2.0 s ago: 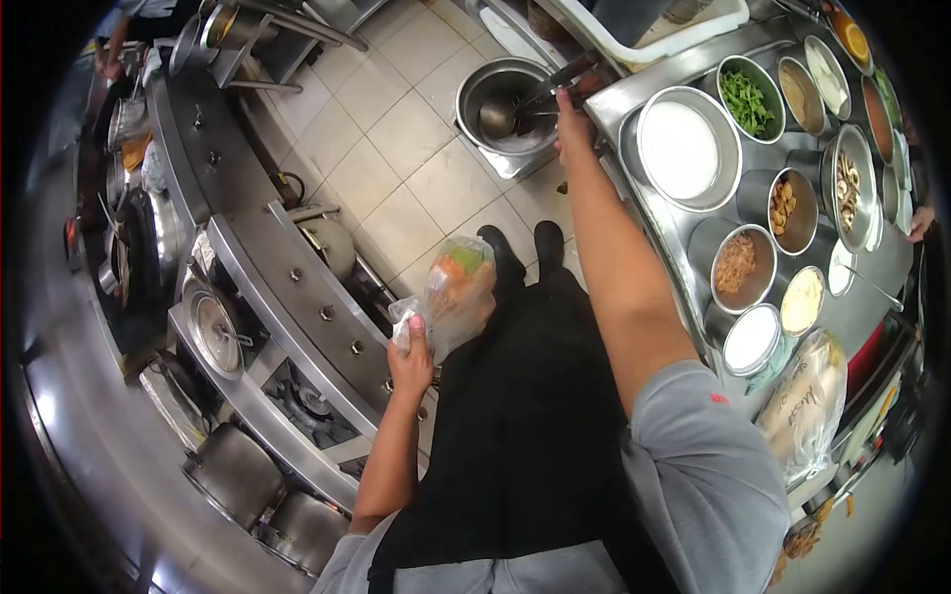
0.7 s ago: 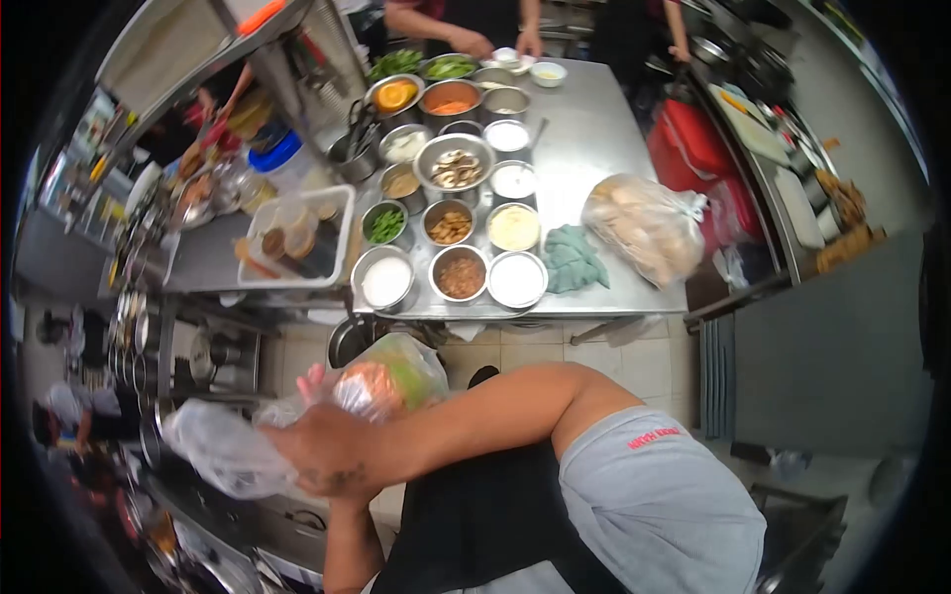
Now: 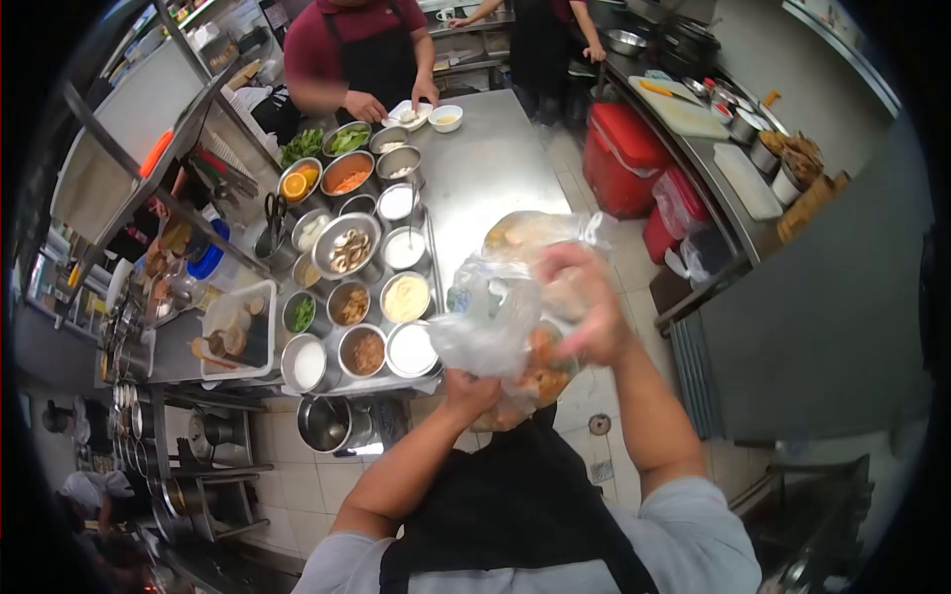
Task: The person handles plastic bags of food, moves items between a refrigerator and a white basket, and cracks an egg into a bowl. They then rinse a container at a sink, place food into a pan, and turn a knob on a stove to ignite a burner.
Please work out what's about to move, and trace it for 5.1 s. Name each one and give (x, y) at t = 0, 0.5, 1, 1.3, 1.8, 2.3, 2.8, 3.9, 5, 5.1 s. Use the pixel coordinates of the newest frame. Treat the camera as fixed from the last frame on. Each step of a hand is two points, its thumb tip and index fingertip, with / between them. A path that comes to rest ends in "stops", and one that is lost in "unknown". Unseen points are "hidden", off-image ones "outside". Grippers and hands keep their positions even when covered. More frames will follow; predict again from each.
clear bag of orange and green food: (513, 349) (546, 294) (515, 276) (532, 255) (549, 253) (544, 271) (532, 332) (587, 257) (546, 316) (550, 312)
wrapped yellow-green food bundle: hidden hidden hidden (557, 202) (629, 220) (531, 139) (545, 276) hidden hidden hidden
large knotted clear plastic bag: (542, 252) (516, 246) (543, 241) (542, 234) (568, 241) stops
left hand: (514, 363)/(504, 339) (536, 288)/(526, 289) (510, 281)/(501, 270) (476, 242)/(459, 248) (468, 295)/(463, 290) (424, 235)/(428, 229) (437, 353)/(435, 331) (546, 198)/(532, 194) (519, 286)/(486, 301) (520, 283)/(489, 295)
right hand: (545, 333)/(545, 259) (493, 217)/(497, 217) (495, 192)/(497, 192) (527, 205)/(519, 188) (631, 208)/(611, 216) (554, 115)/(513, 118) (554, 267)/(534, 251) (531, 184)/(533, 162) (525, 312)/(497, 298) (547, 294)/(503, 263)

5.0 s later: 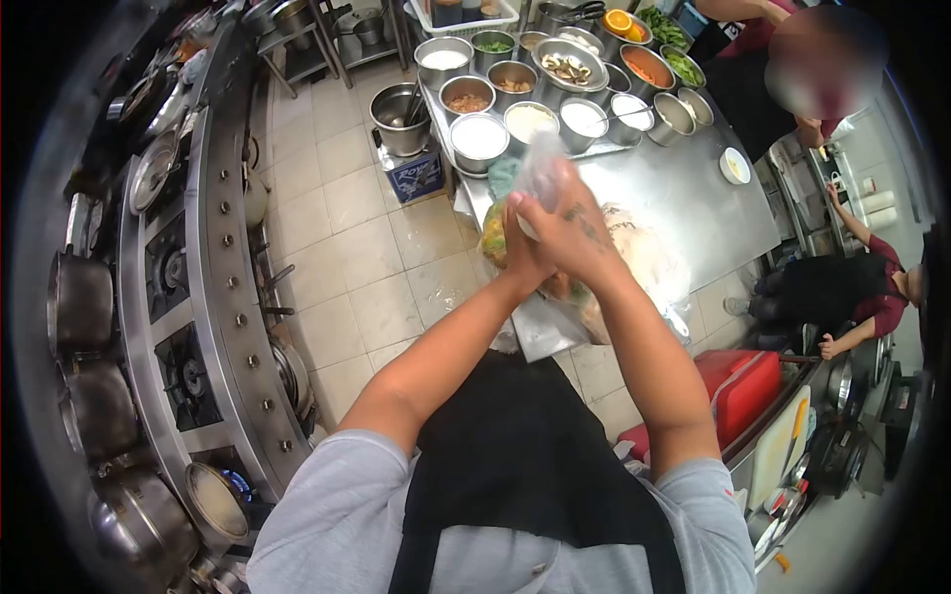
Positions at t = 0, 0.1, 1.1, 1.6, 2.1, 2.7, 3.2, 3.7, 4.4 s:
clear bag of orange and green food: (532, 249) (534, 244) (622, 270) (758, 321) (541, 251) (541, 246) (540, 249) (529, 252) (523, 248)
left hand: (566, 229)/(544, 196) (570, 228)/(550, 196) (624, 218)/(639, 213) (768, 229)/(780, 214) (582, 226)/(585, 224) (543, 210)/(548, 207) (550, 222)/(557, 217) (549, 238)/(549, 241) (552, 238)/(542, 252)
right hand: (521, 187)/(533, 160) (540, 182)/(565, 124) (672, 292)/(672, 305) (754, 229)/(730, 208) (601, 224)/(594, 234) (579, 213)/(580, 211) (550, 247)/(564, 229) (560, 246)/(568, 248) (547, 258)/(555, 249)

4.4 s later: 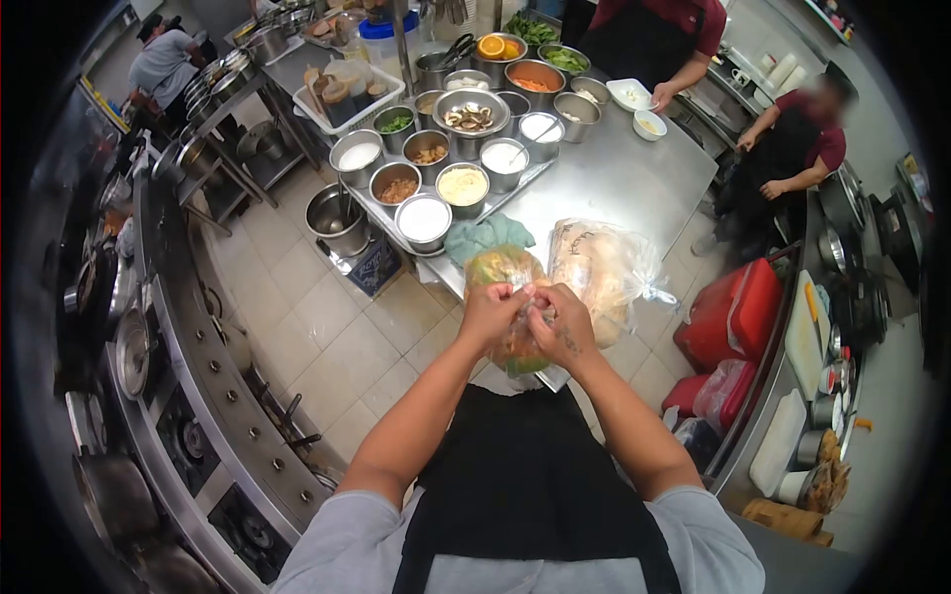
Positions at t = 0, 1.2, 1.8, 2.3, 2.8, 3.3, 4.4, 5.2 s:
clear bag of orange and green food: (510, 304) (515, 278) (508, 259) stops
large knotted clear plastic bag: (602, 278) (611, 281) (597, 276) (601, 277) (604, 304) (604, 304) (695, 291) (682, 319)
flat beige food pack with label: hidden hidden hidden (625, 268) (631, 264) (570, 233) (630, 264) (626, 239)
bent beige food pack: hidden hidden hidden hidden hidden hidden (669, 265) (682, 328)
left hand: (529, 283)/(526, 299) (543, 221)/(532, 237) (632, 281)/(625, 251) (624, 237)/(598, 233) (680, 230)/(629, 180) (583, 272)/(587, 252) (631, 232)/(639, 231) (623, 201)/(629, 200)
right hand: (533, 304)/(537, 293) (636, 298)/(636, 300) (600, 258)/(612, 245) (623, 287)/(644, 261) (631, 302)/(652, 254) (650, 266)/(650, 232) (668, 274)/(671, 243) (679, 332)/(676, 313)

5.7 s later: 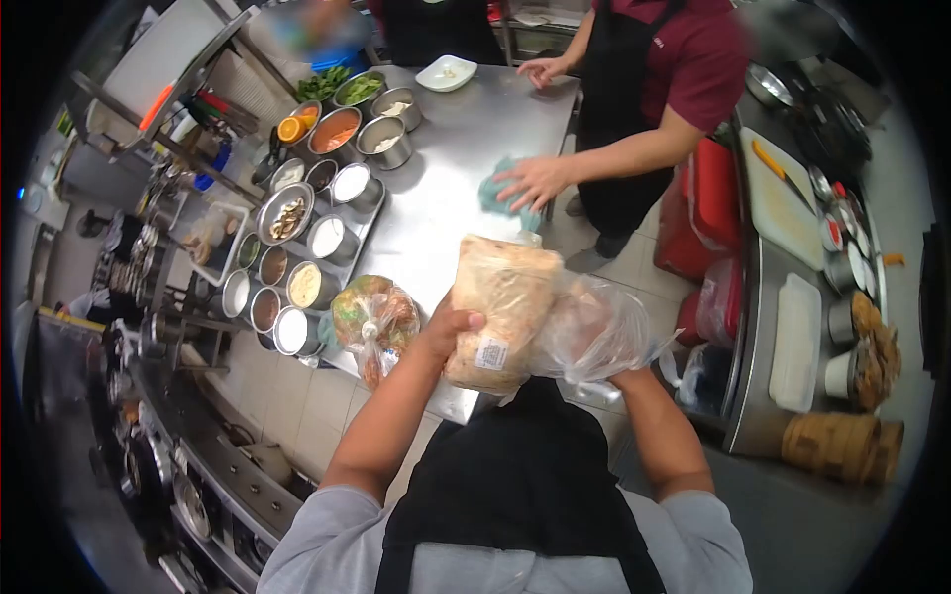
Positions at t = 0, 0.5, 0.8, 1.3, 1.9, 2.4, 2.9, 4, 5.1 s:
large knotted clear plastic bag: (594, 330) (541, 410) (511, 417) (577, 580) (578, 470) (699, 368) (687, 370) hidden hidden
flat beige food pack with label: (502, 312) (449, 348) (455, 329) (541, 514) (586, 433) (648, 366) (640, 365) outside outside
bent beige food pack: (584, 324) (559, 414) (591, 519) (520, 548) (588, 473) (649, 407) (642, 406) outside outside
grey refrigerator door: hidden hidden hidden hidden hidden (755, 532) (755, 532) hidden (642, 308)
left hand: (474, 311)/(491, 269) (413, 318)/(480, 295) (436, 304)/(491, 280) (564, 464)/(607, 495) (597, 391)/(627, 421) (658, 339)/(668, 357) (646, 331)/(657, 357) outside outside
right hand: (566, 338)/(568, 299) (551, 430)/(567, 398) (596, 529)/(637, 532) (586, 507)/(642, 504) (584, 486)/(590, 477) (713, 377)/(719, 373) (713, 367)/(711, 373) outside outside

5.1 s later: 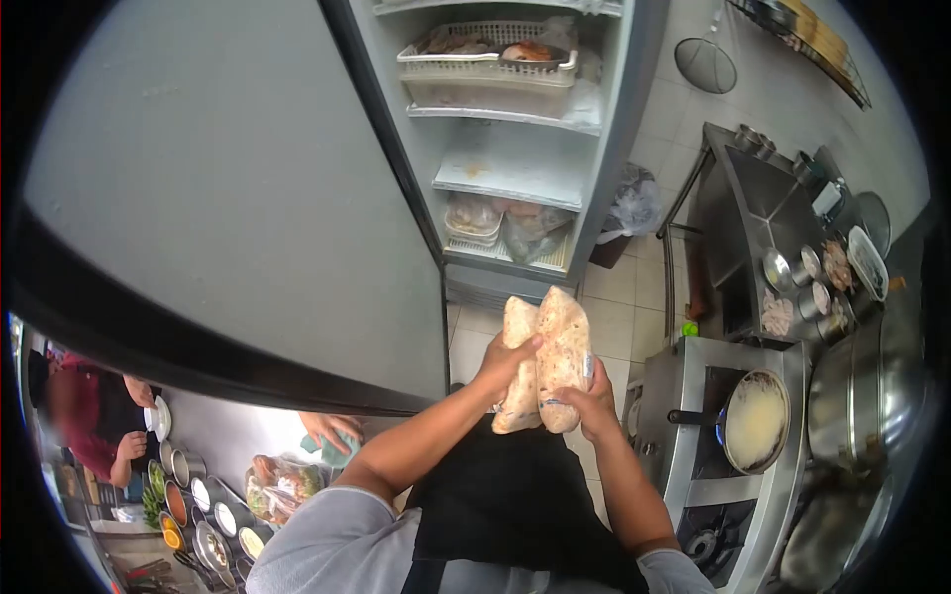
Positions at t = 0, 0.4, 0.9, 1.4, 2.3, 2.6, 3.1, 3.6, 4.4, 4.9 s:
flat beige food pack with label: (517, 365) (460, 346) (430, 339) (445, 343) (458, 328) (459, 334) (452, 355) (456, 355) (457, 304) (446, 245)
bent beige food pack: (563, 359) (487, 310) (503, 295) (544, 246) (546, 247) (511, 266) (470, 205) (473, 209) (475, 283) (449, 99)
left hand: (540, 334)/(536, 327) (455, 311)/(470, 315) (424, 317)/(431, 321) (440, 324)/(446, 330) (452, 309)/(456, 315) (453, 316)/(456, 321) (444, 338)/(449, 343) (448, 337)/(452, 341) (446, 299)/(469, 297) (422, 216)/(446, 210)
right hand: (559, 388)/(582, 347) (493, 334)/(503, 302) (511, 300)/(508, 298) (549, 249)/(547, 251) (545, 257)/(553, 253) (519, 273)/(514, 270) (494, 189)/(481, 188) (491, 206)/(478, 204) (468, 320)/(489, 274) (497, 129)/(493, 101)

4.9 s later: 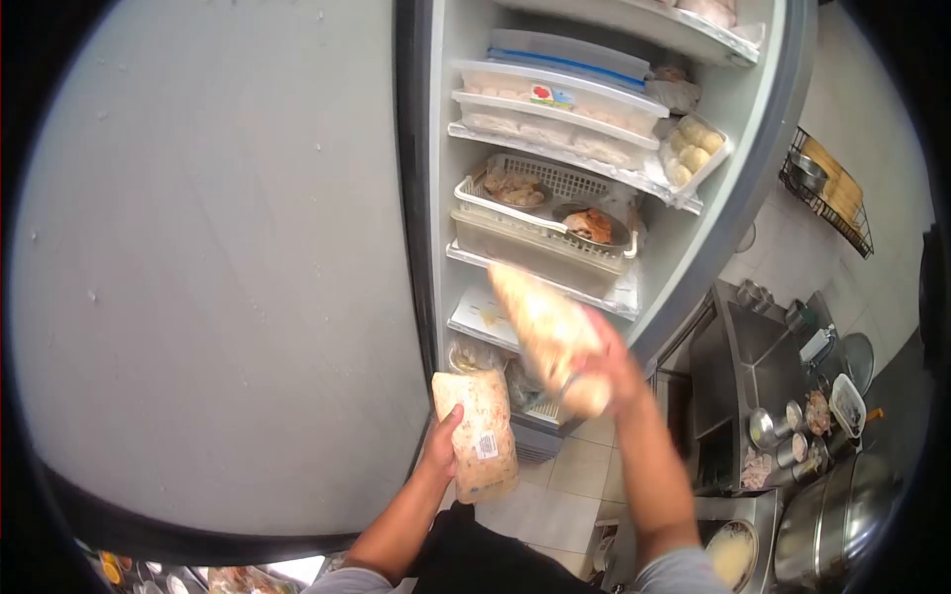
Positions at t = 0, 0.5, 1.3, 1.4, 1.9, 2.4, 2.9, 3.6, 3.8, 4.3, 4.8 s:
flat beige food pack with label: (477, 434) (462, 360) (465, 374) (465, 376) (461, 378) (488, 357) (471, 325) (472, 310) (484, 298) (572, 216) (578, 200)
bent beige food pack: (550, 336) (480, 145) (497, 164) (501, 162) (508, 165) (530, 180) (527, 148) stops
small metal plate of roasted meat: (590, 226) (590, 226) (590, 226) (590, 226) (590, 226) (590, 226) (603, 227) (621, 208) (582, 189) hidden hidden
left hand: (459, 402)/(479, 393) (431, 324)/(463, 315) (436, 337)/(467, 329) (436, 339)/(467, 332) (429, 344)/(459, 335) (457, 321)/(488, 313) (439, 288)/(468, 279) (437, 268)/(469, 261) (449, 255)/(480, 248) (545, 197)/(553, 191) (571, 185)/(525, 164)
right hand: (574, 356)/(567, 306) (563, 186)/(531, 183) (518, 157)/(505, 169) (524, 158)/(510, 171) (522, 171)/(518, 160) (542, 173)/(539, 180) (634, 222)/(643, 235) (648, 208)/(638, 218) (604, 182)/(589, 191) (600, 266)/(627, 207) (615, 232)/(617, 216)

